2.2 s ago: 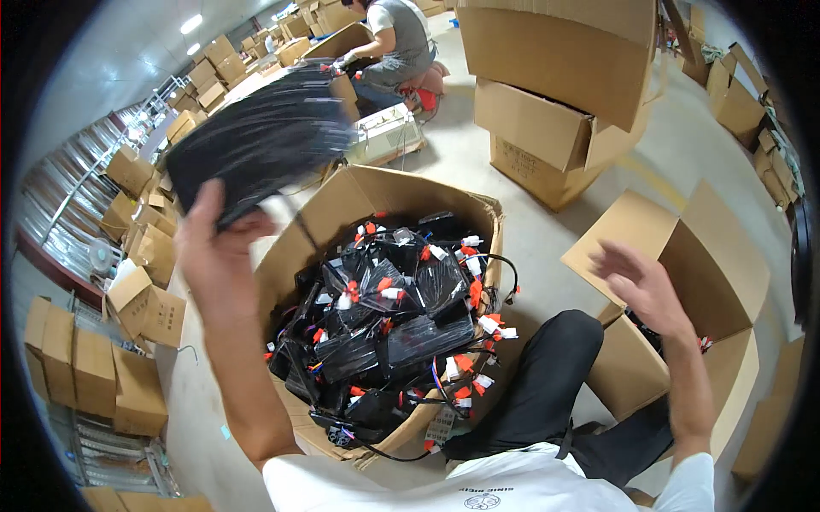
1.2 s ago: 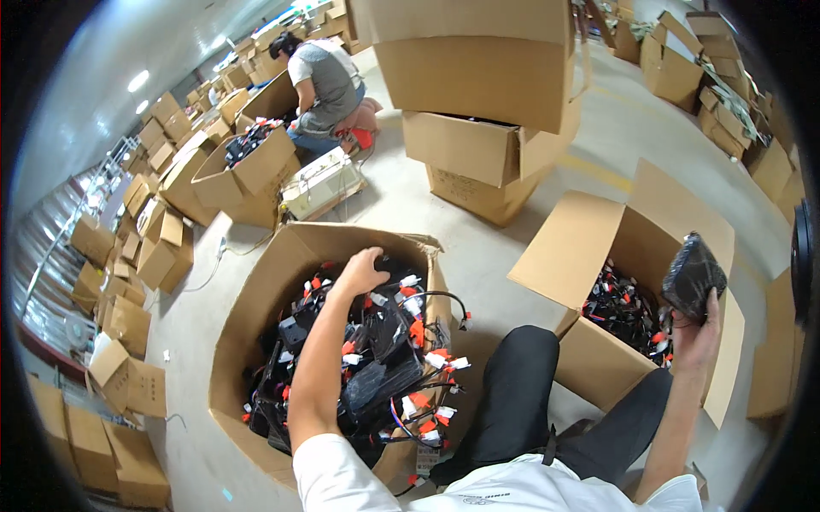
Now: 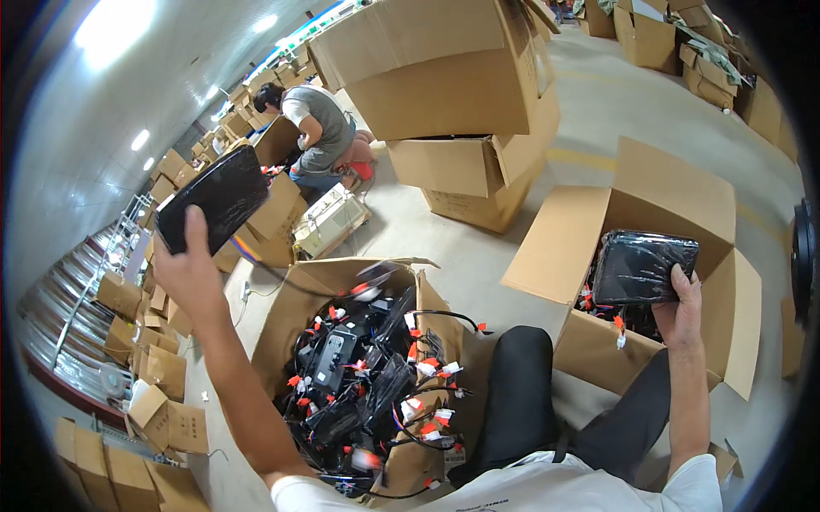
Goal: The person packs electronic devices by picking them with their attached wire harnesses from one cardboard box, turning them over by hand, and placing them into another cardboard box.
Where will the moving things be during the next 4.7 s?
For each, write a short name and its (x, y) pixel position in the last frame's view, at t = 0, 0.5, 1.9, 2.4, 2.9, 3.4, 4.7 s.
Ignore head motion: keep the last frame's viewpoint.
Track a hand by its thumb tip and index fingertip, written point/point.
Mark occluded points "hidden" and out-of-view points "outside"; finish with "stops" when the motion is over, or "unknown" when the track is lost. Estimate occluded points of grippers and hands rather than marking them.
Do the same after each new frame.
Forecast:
black plastic-wrapped device with wire harness: (646, 268) (650, 225) (617, 362) (614, 380) (589, 380) (624, 355) (691, 292)
black plastic-wrapped device with wire harness: (213, 201) (517, 214) (612, 381) (609, 397) (594, 394) (649, 370) (699, 296)
left hand: (176, 215)/(168, 223) (486, 254)/(464, 234) (610, 367)/(602, 341) (600, 369)/(589, 359) (572, 371)/(568, 373) (585, 370)/(586, 345) (693, 296)/(684, 292)
right hand: (683, 265)/(670, 251) (666, 272)/(685, 240) (649, 353)/(635, 354) (645, 372)/(635, 367) (621, 384)/(620, 374) (645, 368)/(659, 336) (711, 339)/(709, 323)

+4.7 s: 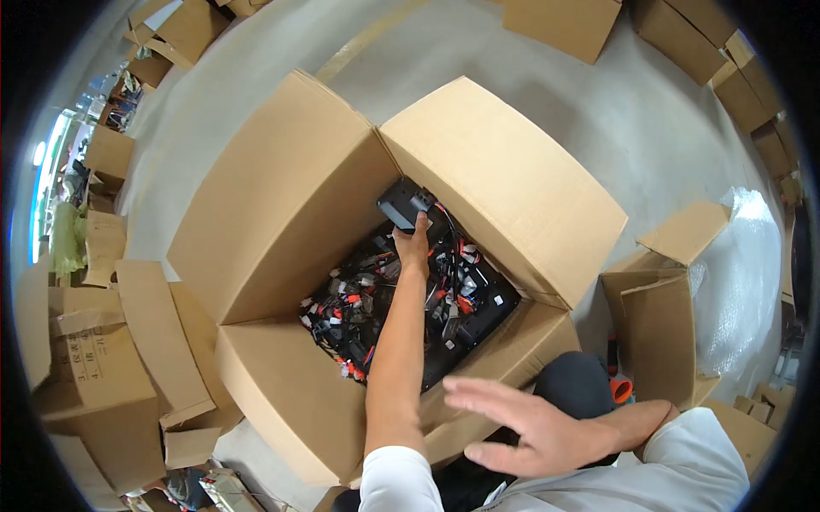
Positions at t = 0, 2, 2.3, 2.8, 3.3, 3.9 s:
black plastic-wrapped device with wire harness: (398, 209) (404, 242) stops
black plastic-wrapped device with wire harness: (410, 202) (419, 239) stops
left hand: (403, 217)/(393, 220) outside/(348, 511) outside unknown
right hand: (467, 464)/(444, 408) (527, 344)/(518, 343) (494, 384)/(506, 373) (402, 407)/(416, 386) (410, 418)/(425, 398) (404, 420)/(417, 395)

